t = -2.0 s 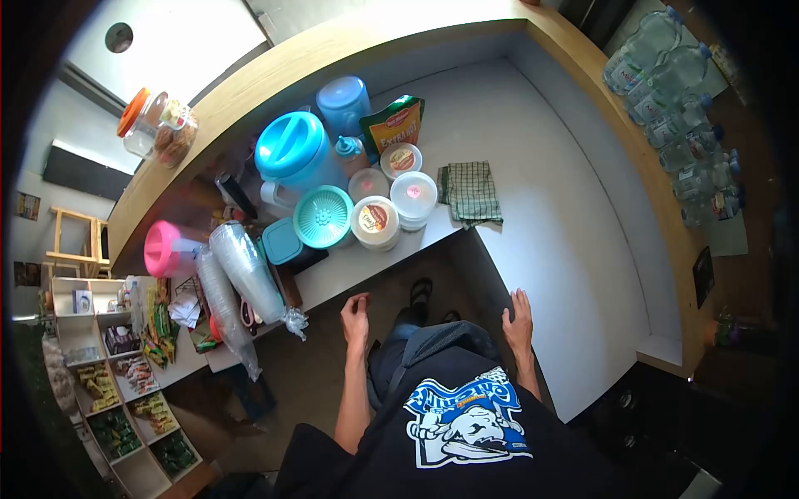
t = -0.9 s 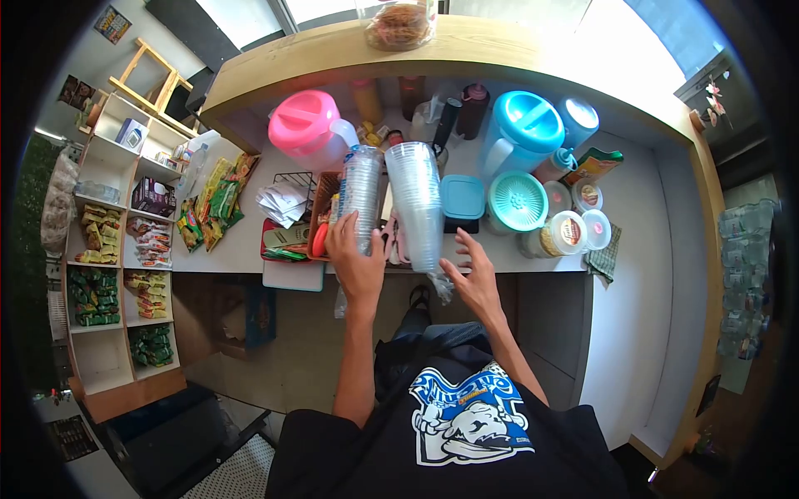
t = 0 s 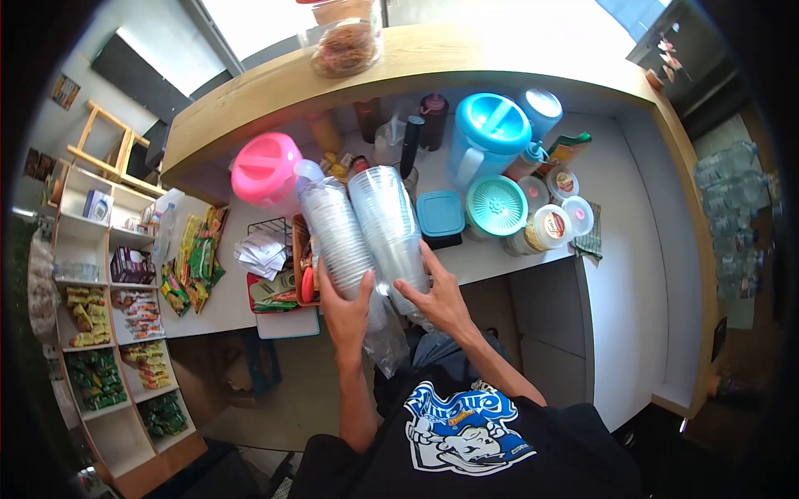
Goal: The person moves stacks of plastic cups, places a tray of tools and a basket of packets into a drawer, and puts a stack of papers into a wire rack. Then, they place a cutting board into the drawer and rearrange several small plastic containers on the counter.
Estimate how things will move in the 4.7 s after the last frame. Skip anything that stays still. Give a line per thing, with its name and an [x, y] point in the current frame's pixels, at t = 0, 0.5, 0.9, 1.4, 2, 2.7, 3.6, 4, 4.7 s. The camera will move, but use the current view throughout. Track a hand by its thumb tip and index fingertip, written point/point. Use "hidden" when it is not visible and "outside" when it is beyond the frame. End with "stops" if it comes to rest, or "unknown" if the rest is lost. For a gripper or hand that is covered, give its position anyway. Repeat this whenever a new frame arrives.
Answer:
narrow sleeve of clear plastic cups: [337, 237] [486, 198] [638, 219] [634, 156] [601, 130] [611, 125] [607, 120] stops
wide sleeve of clear plastic cups: [390, 230] [561, 216] [667, 260] [652, 185] [624, 142] stops
left hand: [369, 272]/[323, 256] [543, 289]/[495, 213] [658, 276]/[650, 218] [644, 180]/[637, 149] [602, 133]/[608, 115] [617, 124]/[616, 114] [596, 312]/[591, 313] [511, 351]/[514, 350] [354, 322]/[363, 314]
right hand: [398, 284]/[421, 241] [568, 295]/[588, 247] [667, 292]/[669, 275] [650, 193]/[647, 193] [612, 142]/[624, 155] [614, 147]/[620, 158] [621, 306]/[619, 306] [565, 327]/[559, 323] [431, 283]/[432, 270]

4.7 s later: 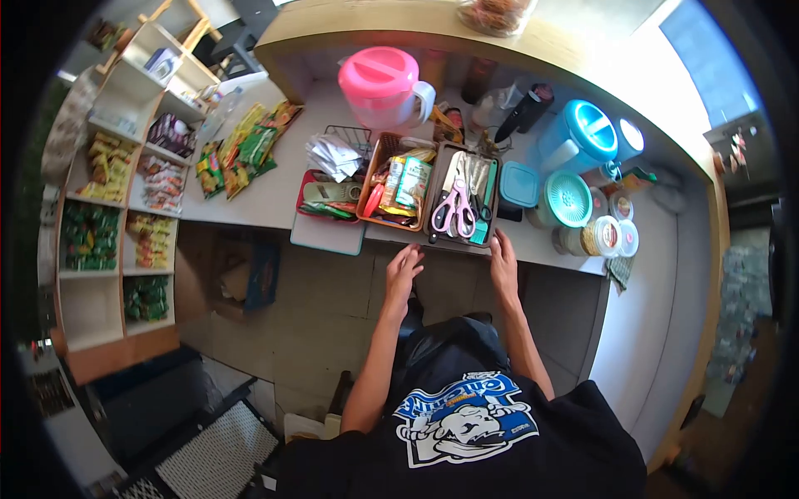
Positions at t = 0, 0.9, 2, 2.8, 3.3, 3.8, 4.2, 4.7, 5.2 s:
dark brown tray of scissors and utensils: [462, 197] [462, 209] [463, 221] [598, 351] [625, 405] [638, 410] [629, 415] [630, 419] [640, 414]
left hand: [412, 250]/[419, 247] [426, 237]/[428, 236] [423, 254]/[433, 249] [555, 373]/[546, 355] [612, 389]/[607, 382] [639, 397]/[628, 397] [631, 403]/[620, 401] [629, 412]/[623, 410] [643, 408]/[636, 406]
right hand: [495, 240]/[496, 231] [489, 243]/[489, 237] [496, 259]/[484, 248] [589, 411]/[586, 385] [604, 438]/[604, 423] [620, 430]/[617, 423] [613, 433]/[610, 425] [613, 438]/[609, 431] [628, 431]/[620, 424]

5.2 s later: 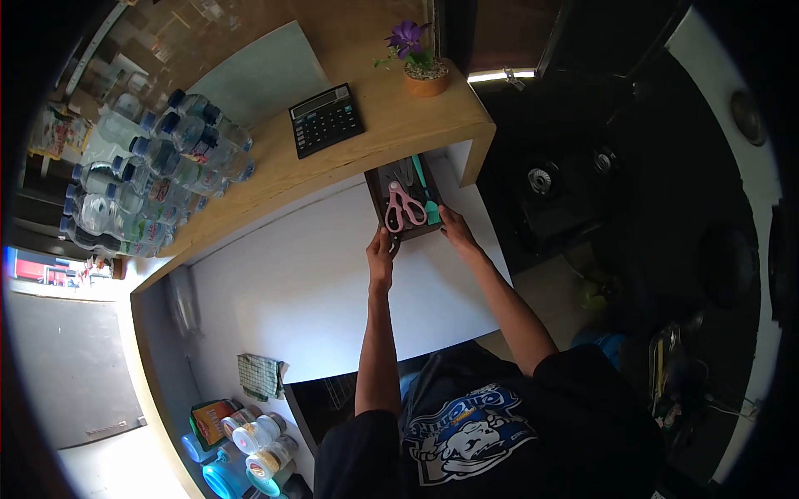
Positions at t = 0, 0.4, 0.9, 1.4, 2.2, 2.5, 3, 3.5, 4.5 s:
left hand: [382, 229]/[391, 223] [377, 258]/[383, 250] [373, 437]/[375, 431] outside/[410, 495] outside outside outside outside outside
right hand: [438, 205]/[438, 205] [451, 213]/[445, 213] [397, 368]/[393, 371] unknown

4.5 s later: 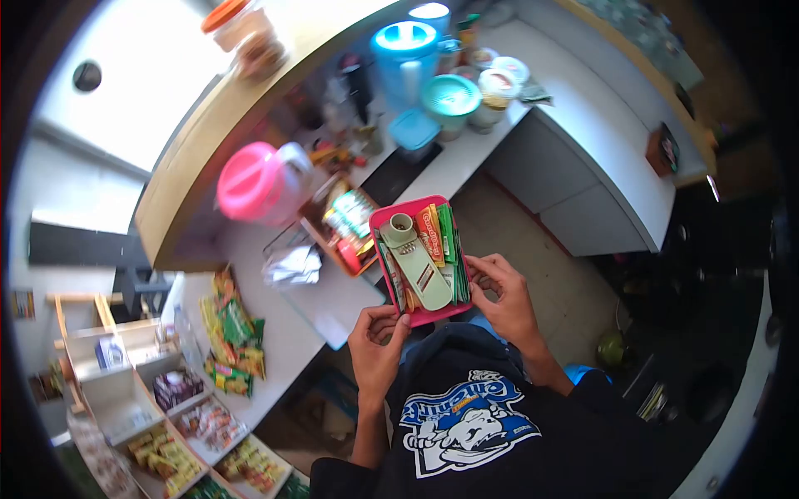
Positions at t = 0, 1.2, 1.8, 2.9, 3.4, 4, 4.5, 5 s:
red tray with grater and packets: [422, 261] [676, 204] [670, 202] [663, 198] [663, 198] [661, 199] [669, 181] [670, 167]
left hand: [406, 317]/[396, 312] [662, 204]/[657, 200] [661, 200]/[656, 197] [661, 144]/[656, 143] [656, 138]/[650, 137] [655, 195]/[649, 194] [660, 179]/[655, 181] [664, 170]/[660, 173]
right hand: [472, 285]/[465, 258] [673, 235]/[678, 227] [667, 226]/[671, 220] [672, 170]/[671, 168] [669, 164]/[668, 163] [665, 217]/[667, 215] [672, 199]/[673, 196] [668, 182]/[669, 181]

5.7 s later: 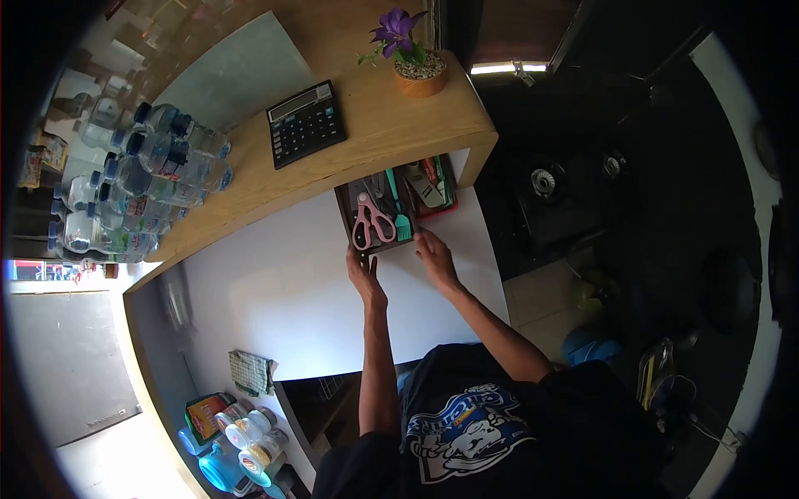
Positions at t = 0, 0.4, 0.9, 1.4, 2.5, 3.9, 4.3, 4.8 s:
left hand: [347, 253]/[354, 244] [354, 246]/[367, 240] [369, 331]/[377, 324] [335, 461]/[336, 451] outside outside outside outside
right hand: [416, 237]/[414, 234] [416, 238]/[415, 238] [410, 286]/[409, 290] [351, 422]/[349, 418] outside outside outside outside

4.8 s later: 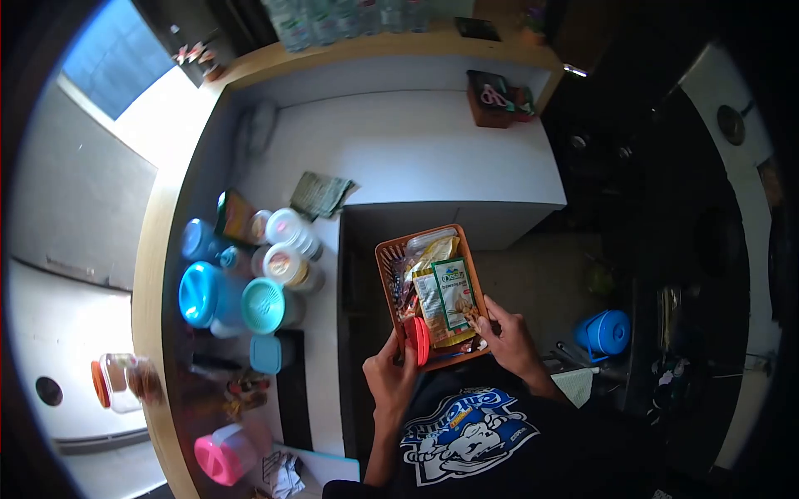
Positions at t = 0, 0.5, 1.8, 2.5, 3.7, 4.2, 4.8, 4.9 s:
orange basket of packets: [434, 297] [475, 209] [457, 159] [453, 115] [451, 96] stops
left hand: [409, 342]/[399, 322] [452, 234]/[446, 218] [439, 173]/[434, 174] [440, 123]/[433, 126] [434, 101]/[431, 104] [430, 138]/[431, 144] [402, 206]/[405, 210] [412, 211]/[414, 215]
right hand: [480, 320]/[484, 296] [512, 226]/[515, 213] [485, 179]/[485, 176] [480, 131]/[478, 139] [474, 107]/[473, 118] [489, 152]/[490, 156] [530, 127]/[531, 124] [528, 123]/[527, 119]

